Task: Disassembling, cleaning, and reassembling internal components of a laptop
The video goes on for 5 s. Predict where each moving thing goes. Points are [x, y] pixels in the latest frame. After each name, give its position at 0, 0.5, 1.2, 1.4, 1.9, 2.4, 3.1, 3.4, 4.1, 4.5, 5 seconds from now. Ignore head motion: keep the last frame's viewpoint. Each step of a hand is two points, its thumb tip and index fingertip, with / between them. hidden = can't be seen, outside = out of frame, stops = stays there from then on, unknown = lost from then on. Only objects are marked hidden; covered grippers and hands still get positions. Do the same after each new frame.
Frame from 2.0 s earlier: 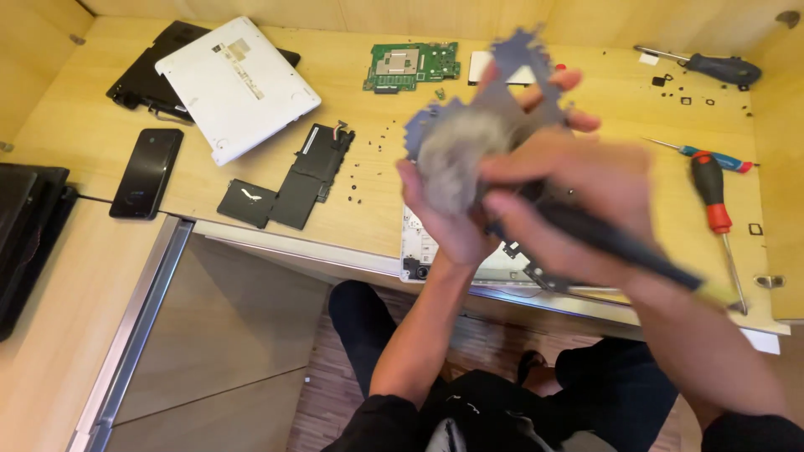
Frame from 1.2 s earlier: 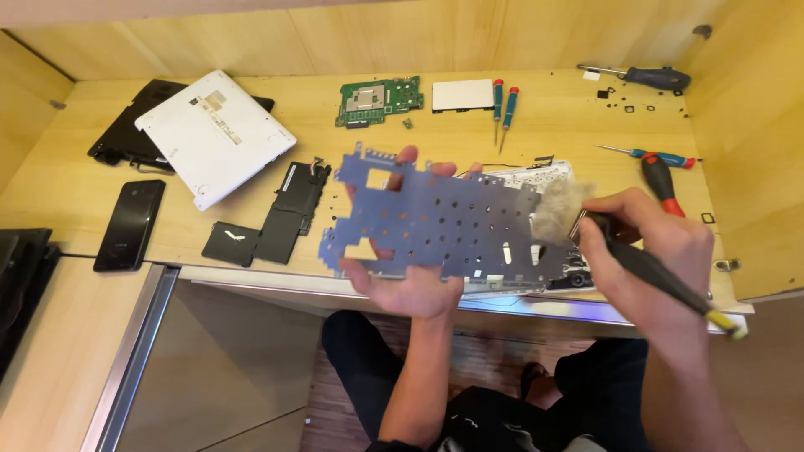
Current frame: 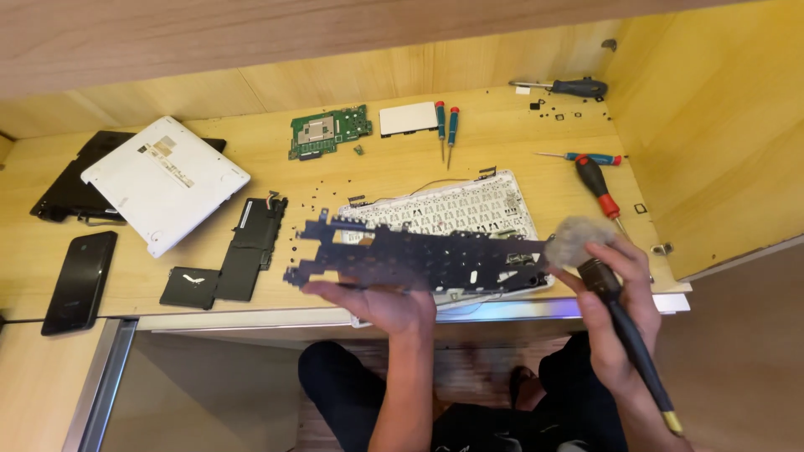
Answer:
metal keyboard backplate with copper and black patches: [421, 261] [456, 249] [493, 261] [506, 285] [474, 272] [479, 253] [420, 225] [384, 252] [386, 252] [370, 271] [332, 298]
black-handled dusting brush: [613, 308] [587, 378] [620, 338] [624, 339] [529, 369] [523, 348] [468, 378] [523, 331] [491, 371] [506, 332] [519, 383]
left hand: [309, 289]/[343, 242] [409, 232]/[433, 209] [475, 252]/[446, 281] [480, 239]/[483, 226] [431, 250]/[525, 238] [439, 257]/[482, 254] [373, 231]/[430, 194] [329, 263]/[390, 195] [340, 299]/[395, 216] [337, 312]/[390, 227] [295, 363]/[348, 246]
right hand: [589, 295]/[600, 255] [561, 345]/[565, 357] [550, 295]/[539, 287] [583, 329]/[585, 300] [490, 340]/[485, 342] [478, 300]/[452, 284] [456, 327]/[464, 336] [503, 289]/[504, 292] [470, 328]/[464, 334] [456, 313]/[446, 312] [476, 327]/[471, 336]

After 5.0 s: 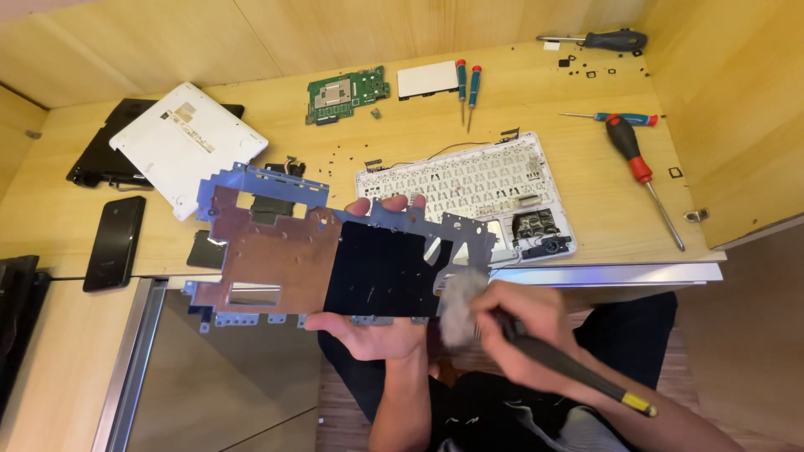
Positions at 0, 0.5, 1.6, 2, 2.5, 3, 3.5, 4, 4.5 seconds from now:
metal keyboard backplate with copper and black patches: [345, 261] [343, 258] [434, 211] [400, 218] [440, 226] [459, 154] [453, 173] [448, 186] [456, 187]
black-handled dusting brush: [534, 348] [574, 281] [494, 305] [591, 146] [573, 130] stops
left hand: [310, 323]/[361, 210] [305, 318]/[360, 210] [407, 258]/[457, 235] [374, 164]/[445, 179] [440, 149]/[500, 207] [379, 184]/[360, 143] [382, 200]/[350, 162] [390, 218]/[360, 175] [422, 234]/[420, 198]
right hand: [493, 296]/[487, 304] [517, 256]/[509, 259] [433, 265]/[427, 266] [584, 146]/[579, 120] [563, 162]/[553, 123] [556, 152]/[562, 124] [539, 176]/[538, 146] [540, 190]/[536, 163] [537, 191]/[536, 163]

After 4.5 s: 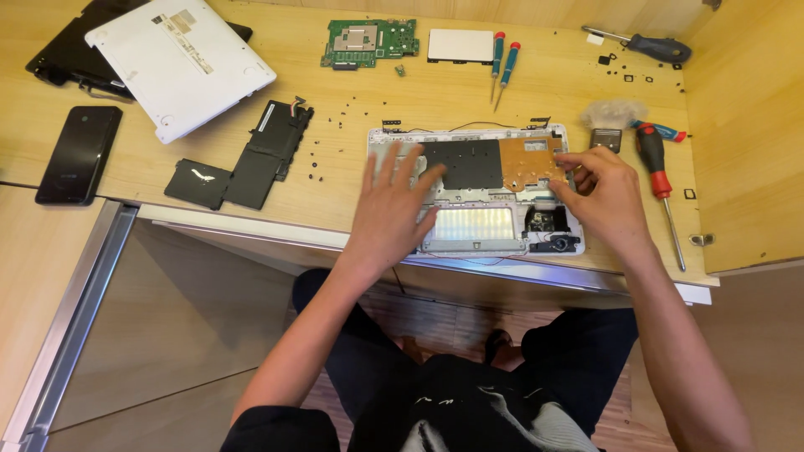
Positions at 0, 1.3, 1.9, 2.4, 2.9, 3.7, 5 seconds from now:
metal keyboard backplate with copper and black patches: [475, 167] [427, 162] [438, 165] [430, 155] [466, 165] [480, 167] [485, 169]
left hand: [432, 210]/[437, 171] [499, 200]/[496, 176] [526, 193]/[527, 165] [507, 187]/[509, 162] [433, 173]/[432, 145] [485, 197]/[479, 152] [488, 198]/[477, 154]
right hand: [553, 187]/[559, 158] [553, 200]/[552, 189] [552, 164]/[548, 155] [525, 172]/[510, 159] [526, 161]/[523, 152] [563, 143]/[539, 124] [571, 160]/[546, 146]

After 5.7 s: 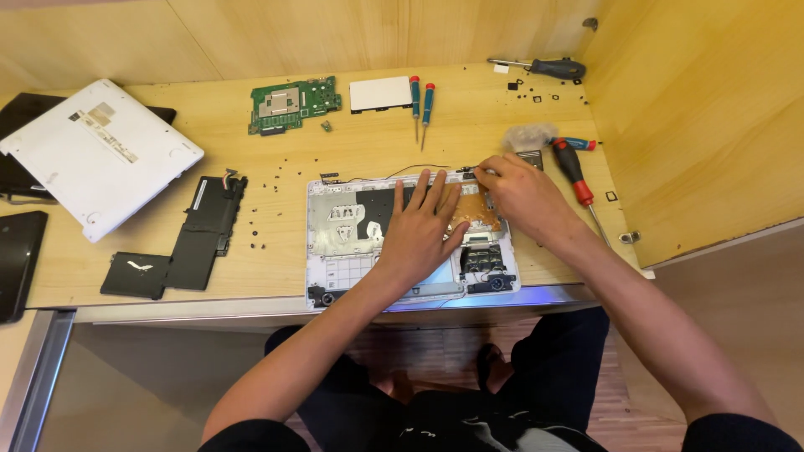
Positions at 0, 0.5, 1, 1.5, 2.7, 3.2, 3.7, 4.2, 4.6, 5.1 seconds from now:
left hand: [466, 224]/[459, 187] [471, 224]/[461, 187] [461, 246]/[459, 201] [467, 217]/[470, 187] [468, 195]/[473, 165] [473, 192]/[474, 172] [465, 189]/[468, 172] [350, 203]/[333, 169] [353, 199]/[339, 188] [350, 207]/[340, 187]
right hand: [490, 182]/[476, 178] [486, 189]/[492, 198] [491, 182]/[485, 169] [498, 174]/[491, 167] [493, 176]/[486, 156] [489, 180]/[481, 161] [475, 169]/[473, 159] [485, 165]/[481, 161] [486, 167]/[484, 162] [443, 178]/[441, 164]

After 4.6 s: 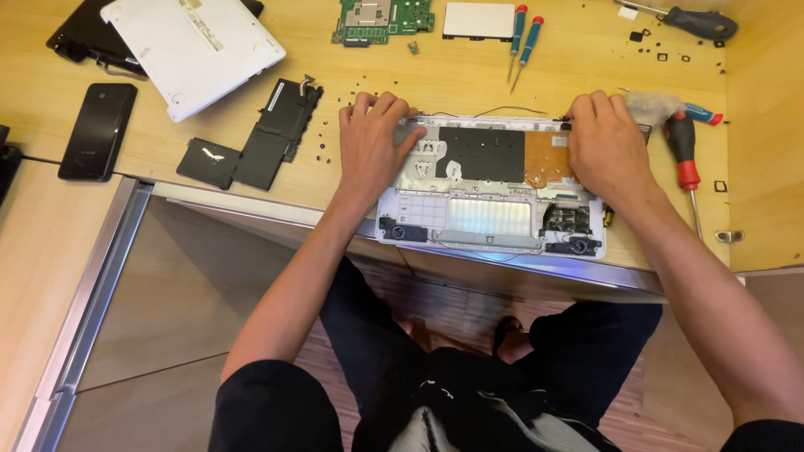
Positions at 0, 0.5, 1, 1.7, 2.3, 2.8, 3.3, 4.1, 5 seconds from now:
left hand: [424, 131]/[413, 116] [419, 139]/[414, 115] [418, 131]/[400, 136] [546, 185]/[555, 142] [562, 152]/[544, 145] [562, 154]/[552, 141] [546, 194]/[545, 142] [551, 190]/[548, 141] [551, 193]/[550, 147]
right hand: [576, 126]/[576, 120] [528, 127]/[529, 112] [449, 162]/[450, 121] [583, 131]/[582, 122] [580, 132]/[593, 123] [579, 130]/[580, 124] [582, 131]/[588, 121] [570, 96]/[573, 98] [561, 101]/[564, 101]

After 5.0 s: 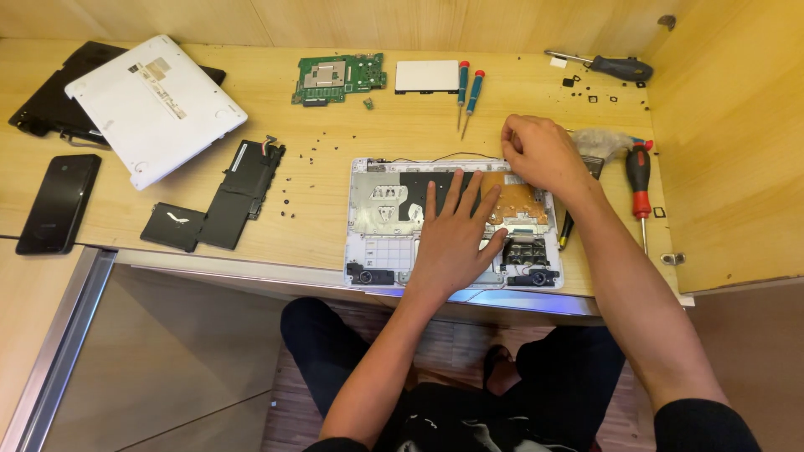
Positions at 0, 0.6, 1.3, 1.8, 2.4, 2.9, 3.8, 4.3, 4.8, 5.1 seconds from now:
large red and black screwdriver: [641, 203] [641, 203] [641, 203] [641, 203] [638, 209] [661, 181] [613, 89] [602, 77] [568, 95] [540, 108]
left hand: [505, 232]/[499, 190] [446, 110]/[442, 98] [420, 117]/[427, 108] [496, 202]/[497, 178] [494, 245]/[495, 201] [485, 244]/[481, 230] [501, 232]/[502, 216] [495, 247]/[489, 232] [466, 234]/[469, 226] [295, 183]/[301, 176]
right hand: [506, 145]/[509, 145] [509, 145]/[507, 148] [546, 109]/[541, 113] [752, 63]/[735, 67] [647, 252]/[656, 229] [662, 215]/[653, 194] [575, 75]/[543, 96] [563, 72]/[539, 88] [526, 86]/[515, 95] [504, 100]/[495, 107]

